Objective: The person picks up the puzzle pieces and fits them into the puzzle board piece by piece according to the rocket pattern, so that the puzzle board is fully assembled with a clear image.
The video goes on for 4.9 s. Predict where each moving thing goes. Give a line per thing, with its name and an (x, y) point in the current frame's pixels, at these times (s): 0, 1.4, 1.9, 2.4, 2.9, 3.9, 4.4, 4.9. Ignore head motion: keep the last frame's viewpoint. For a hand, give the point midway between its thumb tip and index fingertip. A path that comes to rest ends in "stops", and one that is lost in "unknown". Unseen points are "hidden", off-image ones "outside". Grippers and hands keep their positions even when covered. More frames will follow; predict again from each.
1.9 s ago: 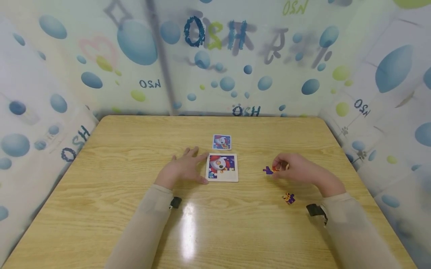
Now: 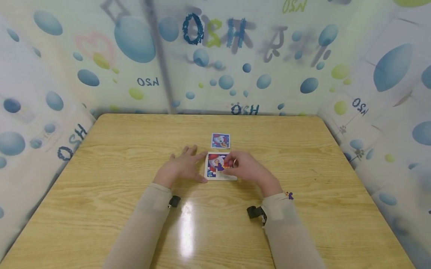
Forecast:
yellow and purple puzzle piece: (290, 196) (290, 196) (290, 196) (290, 196) (290, 196) (290, 196) (287, 195) (282, 182)
right hand: (220, 169) (218, 175) (216, 174) (217, 173) (229, 163) (279, 182) (286, 192) (280, 178)

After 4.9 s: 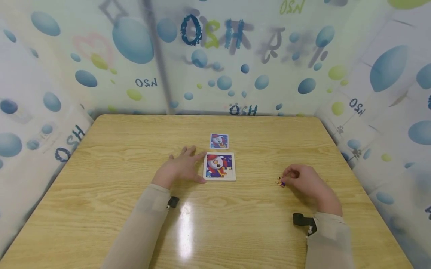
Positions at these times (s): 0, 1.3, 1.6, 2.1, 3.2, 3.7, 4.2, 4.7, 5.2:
yellow and purple puzzle piece: (281, 182) (279, 179) (279, 181) (278, 180) (245, 159) (228, 170) stops
right hand: (278, 178) (274, 180) (274, 182) (274, 182) (242, 162) (226, 171) stops

